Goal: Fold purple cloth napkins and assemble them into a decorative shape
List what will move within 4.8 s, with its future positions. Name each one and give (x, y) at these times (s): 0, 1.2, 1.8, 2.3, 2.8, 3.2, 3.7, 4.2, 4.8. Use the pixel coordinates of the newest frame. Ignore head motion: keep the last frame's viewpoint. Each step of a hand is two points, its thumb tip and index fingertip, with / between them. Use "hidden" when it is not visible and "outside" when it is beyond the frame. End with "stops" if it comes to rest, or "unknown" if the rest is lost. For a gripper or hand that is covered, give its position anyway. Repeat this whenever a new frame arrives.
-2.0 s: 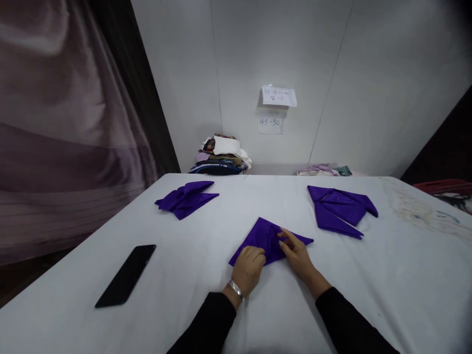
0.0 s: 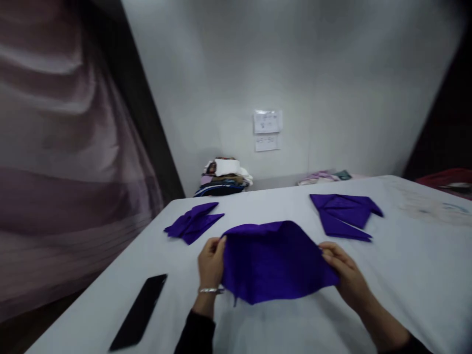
purple cloth napkin: (274, 262) (255, 275) (259, 282) (280, 272) (284, 267) (284, 267) (285, 273) (275, 252) (288, 270)
left hand: (224, 238)/(224, 243) (290, 278)/(285, 290) (300, 294)/(306, 285) (251, 280)/(257, 271) (232, 264)/(228, 261) (230, 264)/(231, 259) (232, 257)/(229, 263) (204, 242)/(205, 249) (219, 255)/(216, 265)
right hand: (324, 255)/(320, 249) (295, 283)/(289, 273) (301, 279)/(296, 278) (330, 253)/(326, 253) (344, 240)/(342, 240) (345, 238)/(343, 240) (348, 237)/(345, 241) (349, 237)/(353, 248) (358, 240)/(361, 243)

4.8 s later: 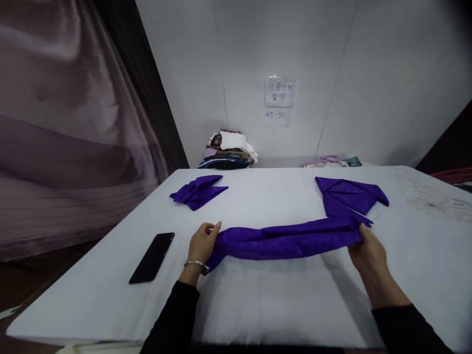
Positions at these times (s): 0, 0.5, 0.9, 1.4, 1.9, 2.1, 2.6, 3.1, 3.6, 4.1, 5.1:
purple cloth napkin: (285, 242) (284, 242) (273, 214) (276, 262) (272, 265) (268, 261) (260, 216) (257, 238) (264, 237) (271, 226) (268, 236)
left hand: (220, 223)/(216, 231) (210, 234)/(206, 239) (193, 208)/(192, 205) (207, 247)/(207, 249) (224, 243)/(225, 243) (218, 235)/(216, 239) (206, 184)/(204, 184) (196, 239)/(193, 236) (224, 260)/(219, 242) (206, 207)/(203, 203) (242, 245)/(246, 243)
right hand: (358, 223)/(360, 226) (379, 220)/(384, 221) (366, 199)/(368, 196) (355, 232)/(354, 226) (285, 223)/(280, 216) (286, 214)/(283, 214) (291, 165)/(289, 163) (314, 231)/(311, 225) (313, 227)/(313, 218) (323, 227)/(322, 224) (281, 308)/(274, 271)

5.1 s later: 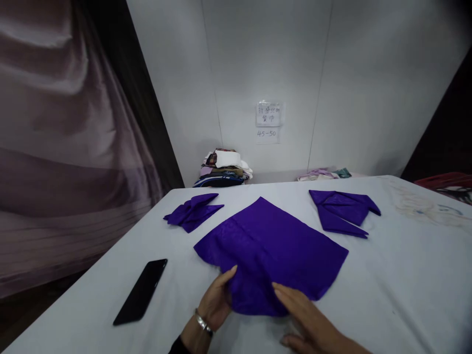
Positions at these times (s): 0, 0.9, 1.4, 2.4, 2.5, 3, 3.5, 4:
purple cloth napkin: (268, 256) (276, 259) (283, 263) (281, 252) (279, 252) (282, 253) (287, 256) (288, 258)
left hand: (241, 268)/(246, 265) (217, 274)/(214, 250) (216, 274)/(221, 269) (233, 236)/(228, 230) (232, 236)/(229, 230) (231, 234)/(229, 229) (230, 233)/(229, 228) (227, 234)/(227, 229)
right hand: (288, 340)/(277, 295) (292, 309)/(268, 278) (324, 298)/(299, 273) (325, 265)/(326, 244) (328, 265)/(329, 244) (339, 247)/(340, 241) stops

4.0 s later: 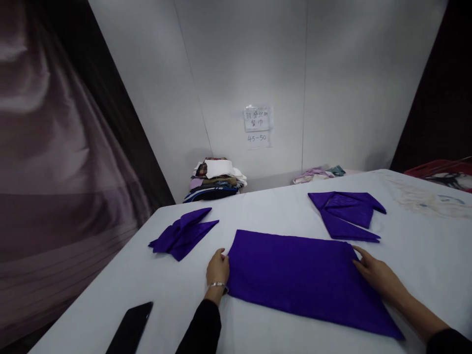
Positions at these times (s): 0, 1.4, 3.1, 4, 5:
purple cloth napkin: (299, 277) (283, 289) (277, 284) (294, 285) (261, 283)
left hand: (225, 256)/(225, 249) (208, 313)/(210, 296) unknown
right hand: (353, 259)/(350, 247) (382, 318)/(361, 307) (346, 249)/(344, 246) (337, 261)/(335, 245) (278, 289)/(274, 262)

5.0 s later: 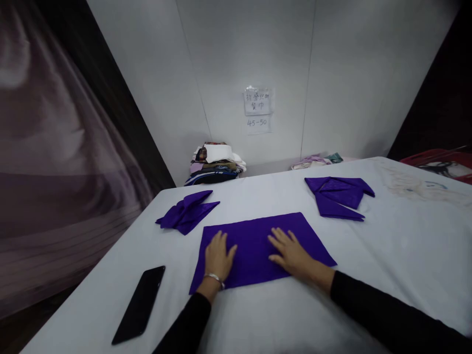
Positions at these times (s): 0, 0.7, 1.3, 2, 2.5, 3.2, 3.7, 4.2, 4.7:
left hand: (230, 245)/(224, 234) (222, 261)/(211, 248) (204, 257)/(196, 248) (218, 234)/(209, 227) (243, 249)/(235, 235) (258, 266)/(248, 248) (210, 261)/(201, 255) (203, 262)/(201, 267) (202, 262)/(200, 269)
right hand: (271, 256)/(269, 236) (297, 261)/(296, 241) (306, 251)/(304, 234) (285, 224)/(286, 214) (273, 253)/(270, 233) (263, 282)/(259, 254) (291, 257)/(288, 237) unknown

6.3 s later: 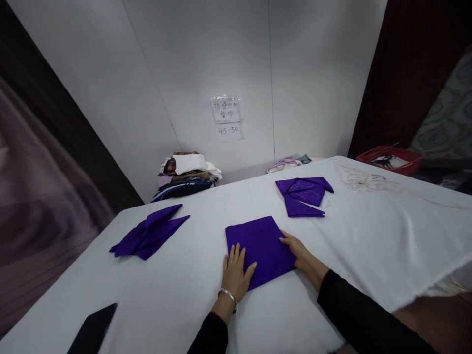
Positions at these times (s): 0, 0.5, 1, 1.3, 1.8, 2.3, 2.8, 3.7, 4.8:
left hand: (255, 264)/(246, 249) (255, 264)/(246, 249) (250, 255)/(242, 243) (248, 249)/(238, 238) (261, 291)/(250, 264) (264, 294)/(250, 265) (260, 289)/(250, 267) (258, 287)/(247, 263) unknown
right hand: (280, 242)/(274, 228) (282, 238)/(282, 228) (276, 247)/(272, 229) (267, 268)/(264, 249) (241, 265)/(235, 247) (223, 247)/(222, 233) (224, 263)/(222, 241) (272, 279)/(265, 251) (275, 288)/(266, 254)

